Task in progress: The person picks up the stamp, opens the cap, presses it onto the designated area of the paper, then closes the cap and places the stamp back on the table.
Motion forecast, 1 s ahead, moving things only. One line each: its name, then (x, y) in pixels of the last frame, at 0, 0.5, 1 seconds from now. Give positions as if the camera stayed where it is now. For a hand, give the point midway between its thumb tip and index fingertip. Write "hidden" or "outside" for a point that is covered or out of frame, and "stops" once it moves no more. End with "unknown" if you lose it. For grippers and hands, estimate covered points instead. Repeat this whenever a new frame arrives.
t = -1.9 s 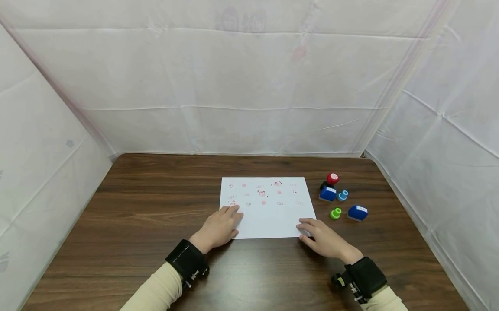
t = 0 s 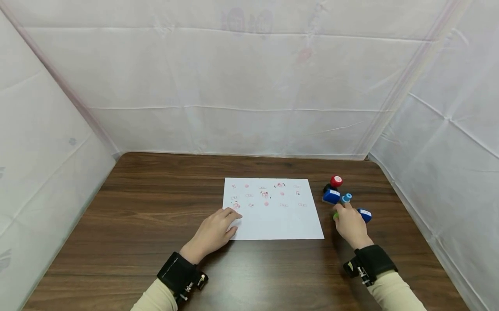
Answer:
small green round stamp: (337, 215) (334, 216) (317, 210)
green stamp cap: (335, 218) (332, 217) (314, 212)
right hand: (330, 214) (329, 215) (312, 210)

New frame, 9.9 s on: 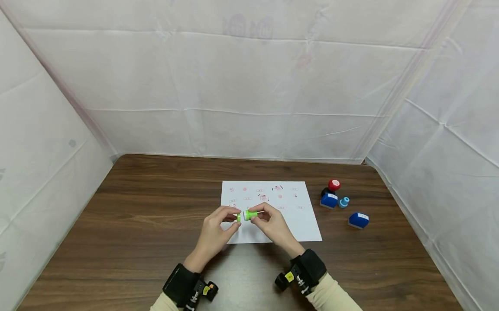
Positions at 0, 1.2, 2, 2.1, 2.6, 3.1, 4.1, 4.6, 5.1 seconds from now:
small green round stamp: (250, 215) (249, 218) (248, 217) (248, 216) (241, 218) (225, 206) (191, 182) stops
green stamp cap: (239, 219) (243, 219) (242, 218) (241, 218) (240, 221) (224, 210) (191, 186) stops
left hand: (233, 219) (237, 221) (240, 219) (240, 218) (236, 219) (219, 208) (185, 183) (182, 182) (181, 183)
right hand: (244, 216) (241, 219) (241, 216) (240, 215) (238, 214) (243, 214) (250, 219) (251, 220) (258, 222)

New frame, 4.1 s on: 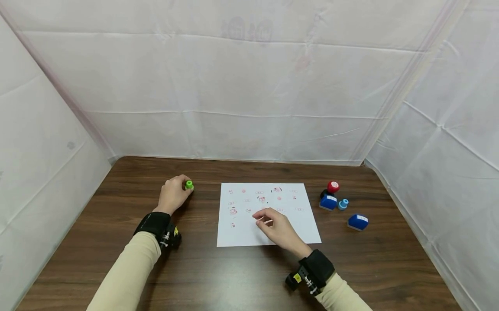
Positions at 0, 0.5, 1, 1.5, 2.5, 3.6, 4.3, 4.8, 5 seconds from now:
blue rectangular stamp: (358, 222) (358, 222) (358, 222) (358, 222) (355, 221) (355, 223) (331, 212) (305, 208) (292, 209)
translucent rectangular stamp cap: (355, 228) (355, 228) (355, 228) (355, 228) hidden (351, 228) (322, 214) (295, 209) (283, 209)
left hand: (184, 185) (181, 184) (180, 185) (180, 189) (192, 214) (195, 217) (205, 221) (218, 219) (225, 219)
right hand: (249, 221) (250, 222) (257, 224) (292, 220) (345, 217) (351, 220) (327, 211) (300, 207) (288, 207)

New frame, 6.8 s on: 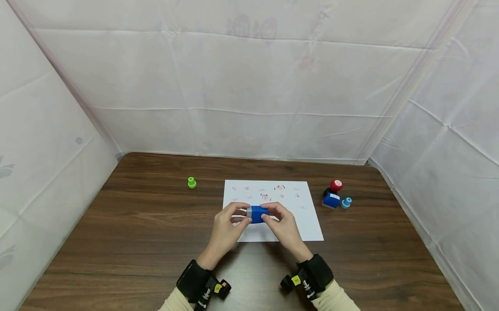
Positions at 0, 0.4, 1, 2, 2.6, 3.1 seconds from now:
blue rectangular stamp: (259, 214) (257, 214) (270, 209) (260, 210) (252, 215) (250, 216)
translucent rectangular stamp cap: (249, 214) (247, 214) (231, 209) (227, 209) (225, 208) hidden
left hand: (244, 214) (243, 214) (225, 209) (220, 210) (219, 209) unknown
right hand: (255, 212) (254, 213) (267, 206) (254, 208) (244, 213) (242, 214)

